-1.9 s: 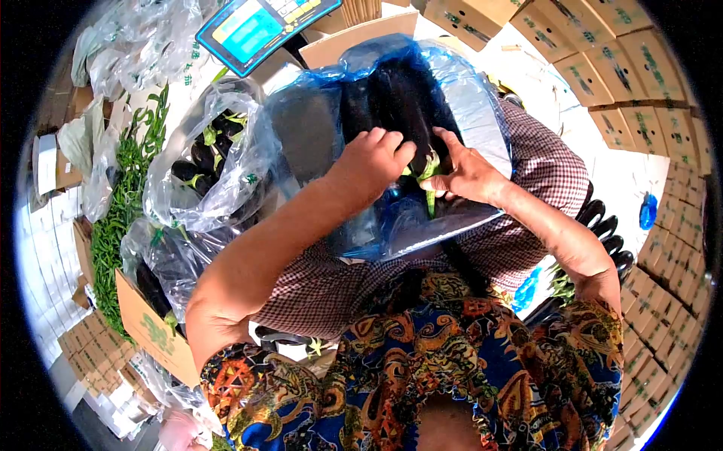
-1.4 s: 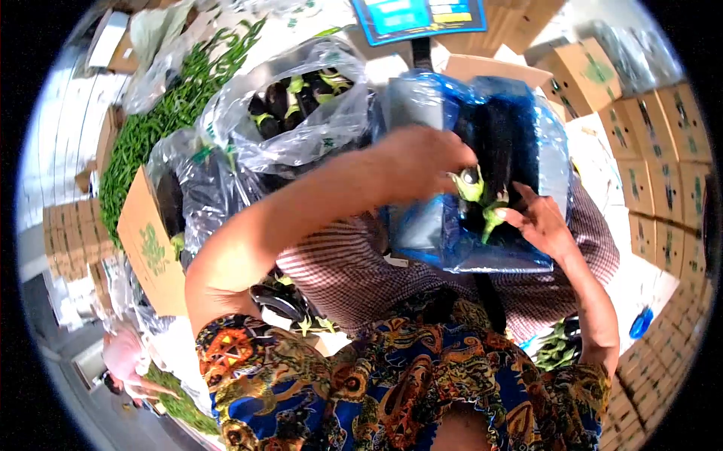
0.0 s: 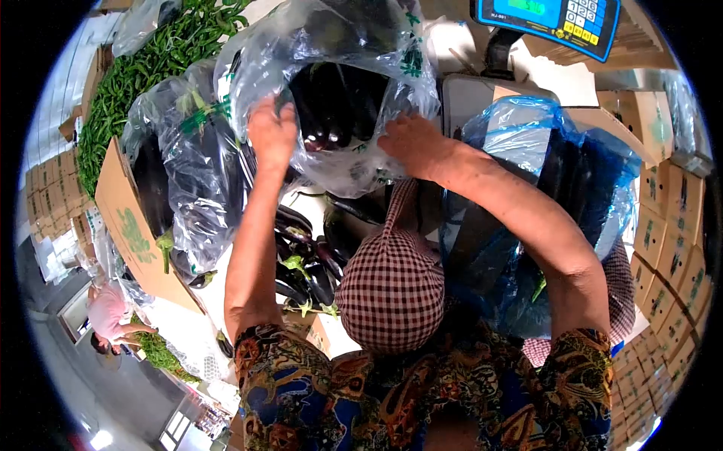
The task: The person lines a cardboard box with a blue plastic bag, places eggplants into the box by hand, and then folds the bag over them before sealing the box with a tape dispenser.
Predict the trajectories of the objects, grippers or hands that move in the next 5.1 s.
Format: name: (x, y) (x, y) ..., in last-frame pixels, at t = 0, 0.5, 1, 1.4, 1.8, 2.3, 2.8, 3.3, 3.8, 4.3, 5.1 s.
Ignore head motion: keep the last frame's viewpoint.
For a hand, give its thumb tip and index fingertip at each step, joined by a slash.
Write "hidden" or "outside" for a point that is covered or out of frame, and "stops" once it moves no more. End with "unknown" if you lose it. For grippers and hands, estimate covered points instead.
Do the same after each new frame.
blue plastic bag: (537, 214) (537, 214) (549, 230) (542, 219) stops
large dark eggplant: (303, 104) (290, 95) (313, 117) (502, 188) (616, 251) (613, 192) (555, 213) (627, 239) (627, 239) (627, 239) (588, 214)
long-stemmed dark eggplant: (578, 197) (578, 197) (578, 197) (577, 208) (582, 207) (637, 254) (656, 279) (646, 309) (626, 270) (360, 107) (367, 107)
clear plastic bag of eggplants: (330, 96) (332, 95) (385, 80) stops
left hand: (288, 105)/(276, 94) (292, 121)/(269, 97) (210, 217)/(258, 152) (399, 363)/(491, 237) (575, 370)/(592, 248) (588, 244)/(620, 203) (550, 175)/(579, 200) (588, 332)/(652, 269) (564, 271)/(620, 230) (331, 112)/(356, 85) (547, 227)/(553, 225)
right hand: (406, 156)/(387, 145) (411, 160)/(396, 146) (588, 172)/(582, 152) (568, 264)/(562, 242) (568, 259)/(569, 240) (660, 274)/(660, 245) (681, 321)/(684, 297) (676, 348)/(681, 299) (652, 324)/(658, 261) (563, 205)/(583, 185) (560, 205)/(588, 186)

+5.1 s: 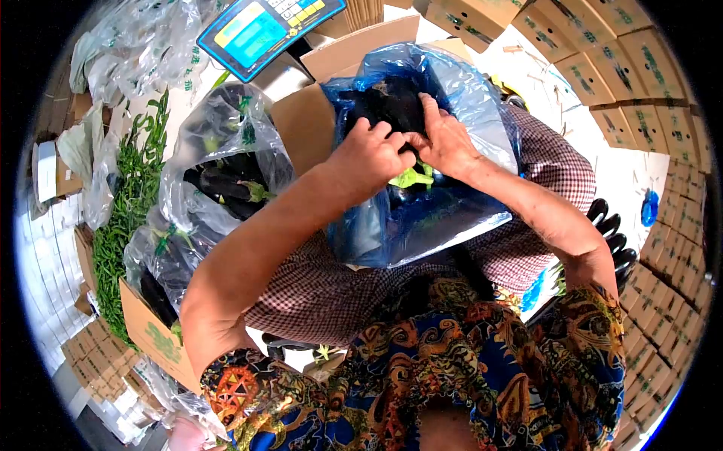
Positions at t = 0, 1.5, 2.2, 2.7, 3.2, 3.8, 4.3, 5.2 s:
blue plastic bag: (420, 158) (420, 158) (420, 158) (420, 158) (420, 158) (428, 165) (409, 129) (415, 133)
large dark eggplant: (371, 126) (362, 114) (373, 133) (375, 132) (384, 148) (384, 148) (384, 148) hidden
dark eggplant with pale green cap: (404, 113) (425, 110) (412, 105) (409, 110) (414, 119) (414, 119) (414, 119) hidden
left hand: (396, 165)/(402, 159) (341, 136)/(337, 87) (391, 172)/(400, 156) (403, 186)/(408, 171) (378, 195)/(387, 153) (405, 273)/(406, 243) (312, 93)/(304, 103) (330, 120)/(330, 111)
right hand: (412, 137)/(429, 96) (419, 151)/(401, 123) (421, 159)/(414, 106) (428, 168)/(423, 120) (470, 202)/(465, 168) (523, 240)/(503, 213) (477, 87)/(476, 83) (486, 139)/(490, 108)

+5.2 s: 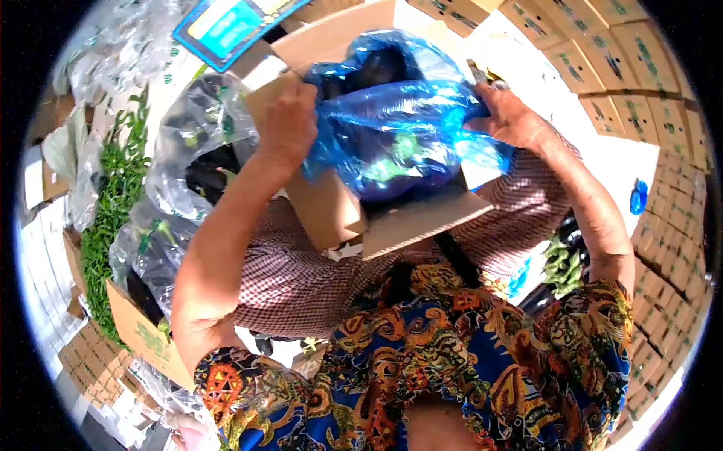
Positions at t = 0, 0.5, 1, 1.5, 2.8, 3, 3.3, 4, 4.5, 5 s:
cardboard box: (373, 141) (373, 141) (373, 141) (373, 141) (373, 141) (373, 141) (373, 141) (373, 141) (382, 126) (380, 112)
blue plastic bag: (395, 118) (399, 113) (383, 119) (380, 130) (378, 128) (384, 126) (384, 128) (379, 122) stops
left hand: (305, 106)/(306, 98) (306, 92)/(305, 83) (385, 144)/(380, 131) (359, 159)/(351, 137) (347, 85)/(345, 77) (349, 80)/(344, 73) (349, 96)/(345, 91) (281, 86)/(249, 52) (306, 148)/(311, 142) (294, 131)/(296, 138)
right hand: (469, 124)/(474, 92) (494, 138)/(500, 108) (405, 64)/(405, 34) (394, 76)/(395, 78) (375, 149)/(357, 140) (364, 114)/(352, 110) (371, 134)/(362, 132) (399, 79)/(390, 43) (468, 101)/(456, 92) (483, 99)/(472, 94)

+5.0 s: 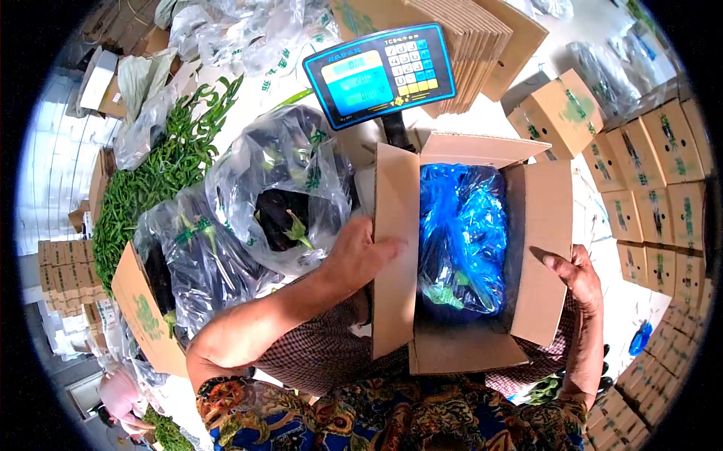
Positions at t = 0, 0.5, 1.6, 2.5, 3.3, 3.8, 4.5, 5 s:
cardboard box: (469, 248) (459, 246) (457, 254) (454, 262) (455, 259) (438, 255) (458, 256) (448, 238)
blue plastic bag: (461, 239) (461, 239) (456, 262) (474, 273) (474, 273) (474, 273) hidden hidden
left hand: (400, 242)/(396, 244) (388, 238)/(390, 232) (440, 206)/(462, 184) (447, 248)/(451, 195) (434, 263)/(457, 193) (395, 170)/(373, 137) (461, 218)/(467, 184) (451, 195)/(459, 147)
right hand: (548, 264)/(540, 253) (537, 254)/(533, 253) (449, 239)/(451, 220) (463, 293)/(469, 284) (546, 252)/(530, 237) (464, 269)/(479, 235) (467, 266)/(492, 228) (457, 237)/(486, 192)

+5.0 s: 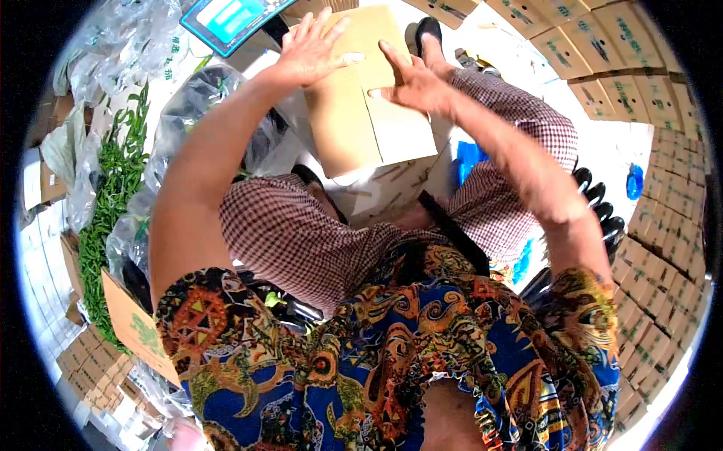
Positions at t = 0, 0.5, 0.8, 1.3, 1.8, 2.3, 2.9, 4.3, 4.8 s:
yellow tape dispenser: (478, 64) (478, 64) (478, 64) (482, 74) (495, 51) outside (342, 32) (323, 60) (330, 69)
left hand: (353, 60)/(342, 19) (362, 55)/(346, 12) (361, 42)/(352, 9) (353, 27)/(348, 7) (351, 29)/(342, 11) (354, 28)/(344, 6) (269, 27)/(287, 28) (257, 90)/(266, 94) (265, 114)/(271, 122)
right hand: (375, 91)/(386, 43) (379, 82)/(380, 26) (392, 64)/(397, 23) (496, 87)/(499, 74) (492, 61)/(499, 57) (467, 7)/outside (362, 67)/(373, 28) (363, 82)/(360, 40) (369, 77)/(364, 45)

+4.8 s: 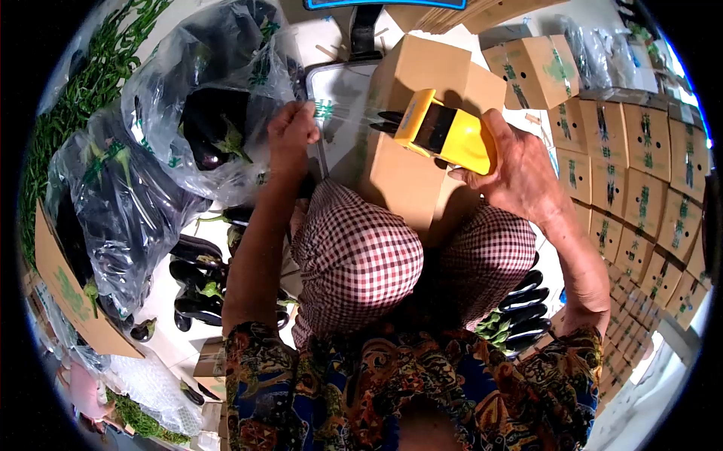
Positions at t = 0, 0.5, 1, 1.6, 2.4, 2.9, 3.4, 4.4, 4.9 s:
cardboard box: (429, 135) (422, 134) (431, 133) (457, 140) (473, 136) (450, 143) (465, 140) (423, 125) (420, 128)
yellow tape dispenser: (445, 135) (444, 135) (446, 137) (458, 138) (471, 139) (493, 162) (496, 168) (417, 102) (498, 173)
left hand: (310, 105)/(312, 119) (358, 126)/(356, 124) (365, 104)/(367, 95) (458, 80)/(464, 54) (461, 82)/(457, 58) (465, 80)/(450, 60) (409, 51)/(411, 38) (373, 91)/(374, 66) (367, 75)/(351, 68)
right hand: (467, 164)/(486, 132) (465, 162)/(479, 123) (463, 160)/(480, 126) (473, 170)/(493, 135) (469, 168)/(482, 134) (514, 181)/(526, 159) (497, 184)/(510, 164) (433, 133)/(450, 104) (505, 191)/(521, 174)

